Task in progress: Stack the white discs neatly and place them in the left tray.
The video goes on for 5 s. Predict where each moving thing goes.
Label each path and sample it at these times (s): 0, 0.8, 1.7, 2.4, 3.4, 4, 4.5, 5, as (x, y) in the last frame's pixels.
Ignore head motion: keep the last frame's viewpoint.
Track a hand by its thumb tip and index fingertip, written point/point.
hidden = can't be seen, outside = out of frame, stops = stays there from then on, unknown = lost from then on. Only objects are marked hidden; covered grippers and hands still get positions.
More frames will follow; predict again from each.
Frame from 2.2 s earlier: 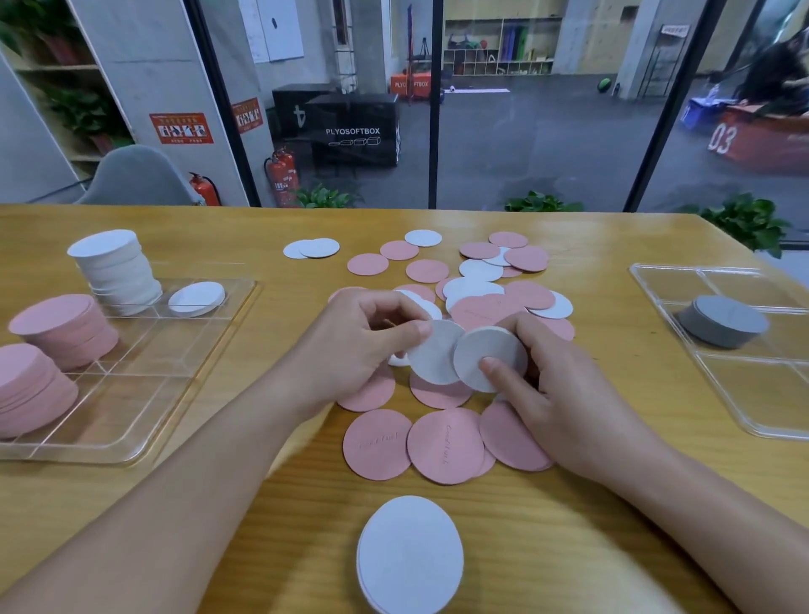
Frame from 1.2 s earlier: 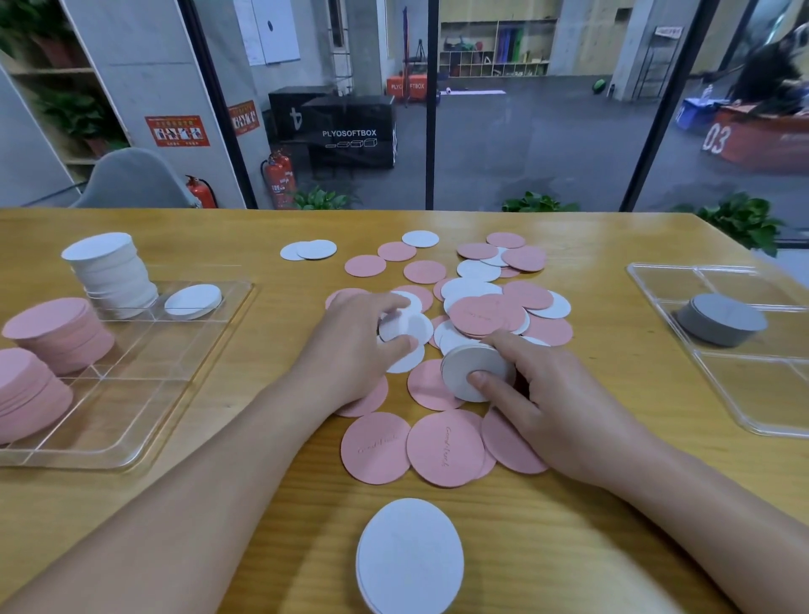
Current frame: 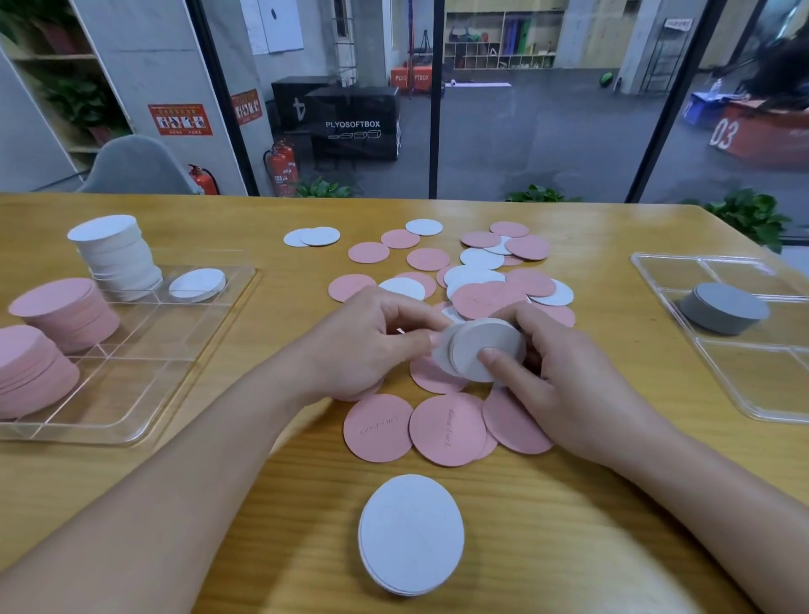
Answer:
small stack of white discs: (487, 349) (480, 358) (482, 357) (479, 359) (490, 341) (565, 362) (570, 362) (571, 366)
white disc: (399, 334) (394, 332) (436, 349) hidden hidden hidden hidden hidden
white disc: (402, 290) (402, 290) (402, 290) (407, 312) (445, 341) hidden hidden hidden
white disc: hidden hidden hidden hidden hidden (565, 408) (565, 408) (524, 408)
pink disc: (518, 419) (518, 419) (518, 419) (518, 419) (518, 419) (526, 419) (528, 424) (462, 444)
pink disc: (447, 429) (447, 429) (447, 429) (447, 429) (447, 429) (447, 429) (447, 429) (361, 444)
pink disc: (378, 428) (378, 428) (378, 428) (378, 428) (378, 428) (378, 428) (382, 457) (361, 468)
left hand: (426, 334)/(451, 339) (405, 333)/(392, 307) (422, 331)/(431, 327) (392, 317)/(397, 329) (432, 322)/(440, 325) (515, 387)/(528, 383) (489, 390)/(489, 395) (499, 407)/(472, 400)
right hand: (492, 355)/(493, 348) (481, 364)/(489, 360) (483, 362)/(490, 352) (481, 362)/(495, 366) (492, 350)/(499, 346) (566, 370)/(571, 370) (568, 362)/(572, 361) (572, 366)/(574, 365)

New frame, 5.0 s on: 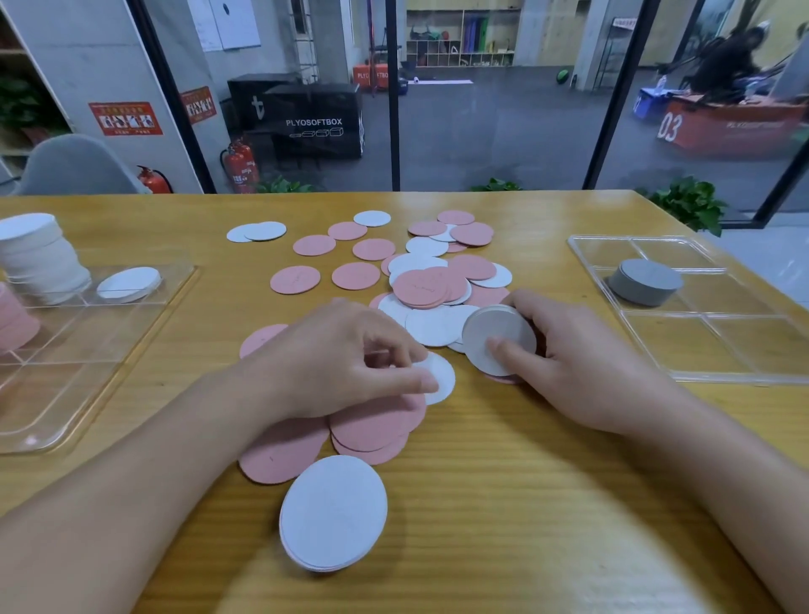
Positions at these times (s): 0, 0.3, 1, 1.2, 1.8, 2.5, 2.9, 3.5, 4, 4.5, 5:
small stack of white discs: (498, 341) (489, 346) (479, 353) (481, 356) (489, 341) (493, 361) (492, 361) (488, 362) (484, 365) (479, 341) (466, 362)
white disc: (431, 377) (418, 364) (388, 316) (396, 324) (425, 337) hidden hidden hidden hidden hidden hidden
white disc: hidden hidden hidden hidden hidden (474, 319) (448, 341) (412, 335) (419, 319) (435, 355) hidden
pink disc: (377, 418) (346, 424) stops
pink disc: (281, 452) (264, 458) stops
pink disc: (421, 287) (421, 287) (421, 287) (421, 287) (421, 287) (421, 287) (392, 282) hidden hidden (353, 290) (353, 290)
left hand: (428, 384)/(405, 380) (453, 388)/(396, 362) (392, 294)/(399, 304) (403, 311)/(407, 315) (411, 333)/(415, 325) (467, 322)/(483, 314) (452, 344)/(475, 324) (423, 356)/(439, 299) (392, 301)/(402, 308) (409, 345)/(426, 327) (401, 316)/(419, 307)
right hand: (498, 340)/(501, 340) (488, 346)/(494, 346) (480, 355)/(488, 354) (480, 357)/(490, 358) (491, 342)/(492, 338) (495, 360)/(488, 360) (491, 361)/(503, 366) (487, 361)/(514, 369) (483, 366)/(494, 372) (481, 348)/(477, 333) (467, 370)/(476, 366)

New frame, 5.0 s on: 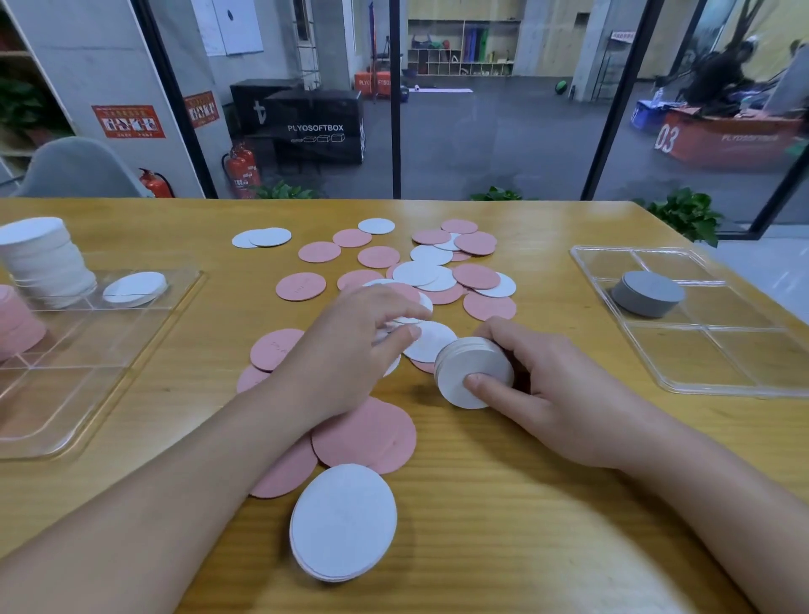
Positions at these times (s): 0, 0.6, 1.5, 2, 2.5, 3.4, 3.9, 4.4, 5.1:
small stack of white discs: (474, 372) (475, 371) (475, 371) (467, 372) (468, 371) (470, 370) (461, 373) (447, 367) (373, 459)
white disc: (430, 341) (428, 344) (408, 345) (433, 367) hidden hidden hidden hidden hidden
white disc: (389, 365) (389, 365) (389, 365) (389, 365) (364, 368) (398, 342) (419, 373) hidden hidden
left hand: (408, 325)/(426, 316) (426, 346)/(435, 316) (393, 346)/(401, 309) (418, 340)/(441, 344) (376, 375)/(389, 341) (383, 338)/(390, 313) (407, 350)/(437, 345) (424, 370)/(412, 374) (293, 493)/(299, 525)
right hand: (475, 380)/(483, 376) (475, 377)/(476, 373) (476, 377)/(479, 373) (471, 383)/(454, 356) (471, 382)/(464, 371) (469, 381)/(465, 371) (465, 385)/(466, 380) (448, 382)/(450, 370) (402, 480)/(393, 485)

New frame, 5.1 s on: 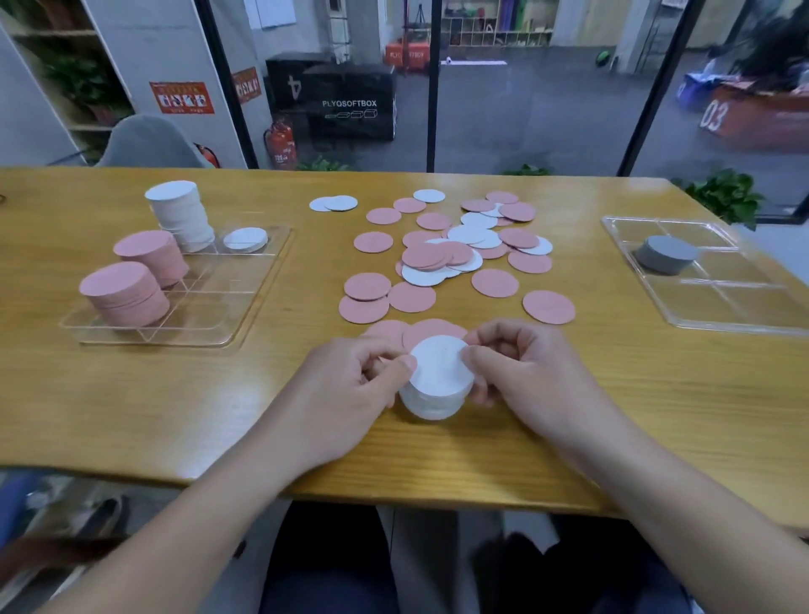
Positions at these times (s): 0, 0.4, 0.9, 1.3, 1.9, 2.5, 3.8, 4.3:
small stack of white discs: (439, 367) (434, 375) (432, 385) stops
small stack of white discs: (429, 195) (429, 195) (429, 195) (429, 195) (429, 195) (419, 195) (483, 268) (505, 284)
white disc: (341, 203) (341, 203) (341, 203) (341, 203) (341, 203) (352, 200) (417, 212) (448, 283)
white disc: (321, 204) (321, 204) (321, 204) (321, 204) (321, 204) hidden (382, 191) (413, 283)
pink disc: (518, 211) (518, 211) (518, 211) (520, 224) (522, 247) hidden hidden (515, 236)
left hand: (407, 358)/(408, 381) (389, 358)/(387, 398) (444, 248)/(449, 242) (484, 197)/(481, 207) (494, 228)/(507, 227) (371, 196)/(354, 189) (403, 190)/(404, 179) (415, 244)/(433, 235)
right hand: (475, 358)/(468, 362) (466, 359)/(464, 364) (492, 261)/(489, 261) (505, 201)/(514, 189) (527, 235)/(521, 256) (407, 191)/(411, 190) (496, 251)/(497, 257) (519, 255)/(515, 274)

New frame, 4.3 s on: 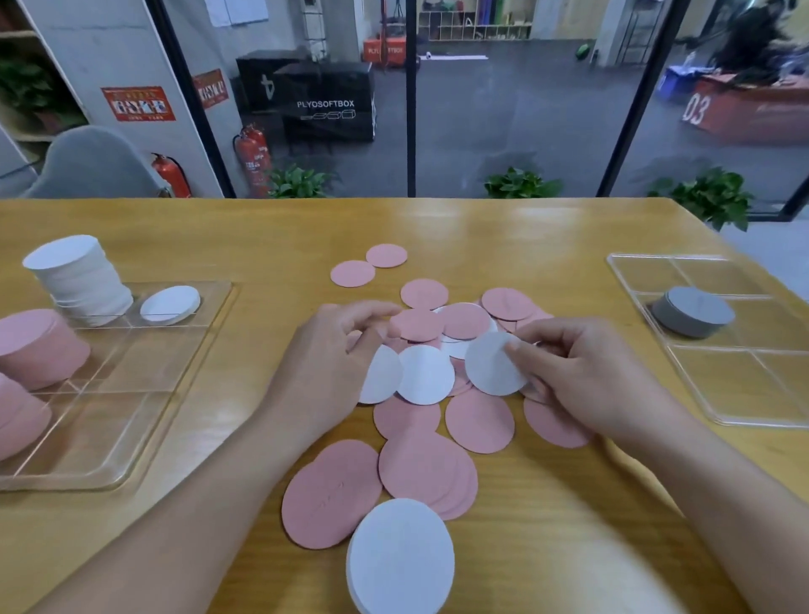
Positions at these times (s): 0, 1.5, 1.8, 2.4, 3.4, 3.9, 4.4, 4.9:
small stack of white discs: (497, 363) (492, 397) (495, 392) (490, 383) (476, 398) (479, 396) (487, 387) (480, 398)
white disc: (423, 375) (422, 375) (418, 372) (446, 392) hidden hidden hidden hidden
white disc: (378, 373) (387, 380) hidden hidden (361, 370) (384, 366) (427, 389) hidden
left hand: (379, 324)/(402, 310) (436, 398)/(431, 346) (401, 352)/(410, 344) (420, 382)/(432, 362) (382, 376)/(366, 357) (372, 346)/(382, 350) (406, 371)/(419, 359) (388, 367)/(429, 366)
right hand: (514, 339)/(510, 366) (494, 404)/(495, 395) (498, 394)/(507, 398) (494, 390)/(496, 375) (482, 405)/(483, 398) (483, 404)/(479, 396) (492, 395)/(499, 399) (487, 405)/(488, 405)

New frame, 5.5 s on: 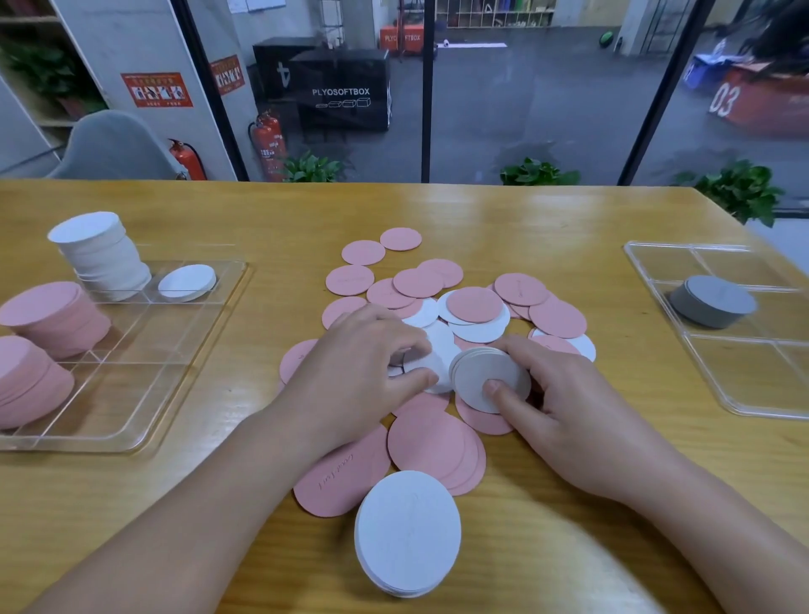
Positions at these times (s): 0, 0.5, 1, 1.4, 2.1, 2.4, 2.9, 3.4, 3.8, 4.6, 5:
white disc: (429, 365) (432, 369) (427, 346) (450, 358) hidden hidden hidden hidden hidden hidden hidden
white disc: hidden hidden hidden hidden (426, 343) (423, 357) (424, 334) (427, 358) (449, 365) hidden hidden
left hand: (431, 371)/(414, 367) (418, 350)/(417, 344) (404, 345)/(396, 330) (424, 351)/(431, 348) (394, 350)/(395, 363) (423, 372)/(411, 339) (399, 324)/(407, 325) (407, 338)/(419, 327) (425, 352)/(443, 352) (434, 378)/(426, 368) (436, 379)/(418, 340)
right hand: (497, 387)/(498, 385) (498, 385)/(497, 385) (498, 386)/(495, 385) (499, 383)/(492, 363) (494, 388)/(491, 380) (494, 389)/(493, 381) (493, 391)/(497, 385) (494, 389)/(500, 385) (492, 394)/(476, 371) (495, 391)/(497, 392) (494, 388)/(496, 386)

